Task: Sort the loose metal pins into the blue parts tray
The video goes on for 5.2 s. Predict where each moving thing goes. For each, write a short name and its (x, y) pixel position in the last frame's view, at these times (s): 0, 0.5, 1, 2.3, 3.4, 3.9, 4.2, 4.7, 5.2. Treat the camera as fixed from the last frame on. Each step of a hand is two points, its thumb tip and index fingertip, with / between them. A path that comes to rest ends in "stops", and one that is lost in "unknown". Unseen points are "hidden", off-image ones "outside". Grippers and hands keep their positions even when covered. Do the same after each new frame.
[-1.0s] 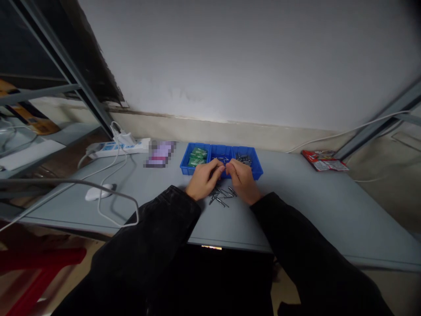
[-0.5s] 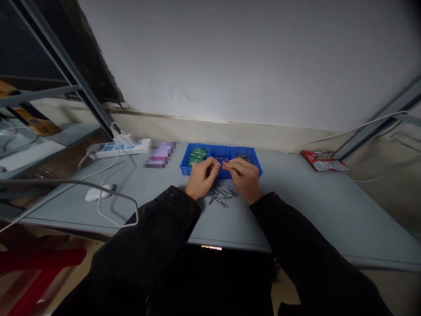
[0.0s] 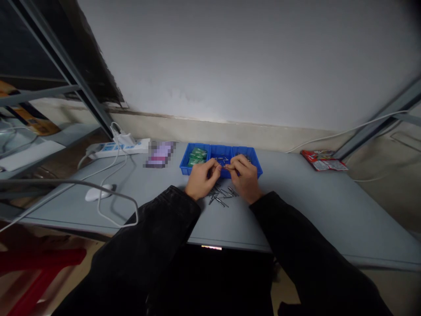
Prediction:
left hand: (222, 168)/(219, 174) (220, 166)/(218, 172) (221, 168)/(218, 174) (228, 188)/(229, 188) (225, 170)/(223, 170) (222, 167)/(222, 166) stops
right hand: (229, 165)/(229, 172) (226, 166)/(221, 169) (228, 166)/(228, 172) (227, 162)/(224, 163) (225, 165)/(229, 173) (225, 167)/(221, 168) (223, 167)/(221, 169) (230, 162)/(229, 166) (227, 163)/(223, 162)

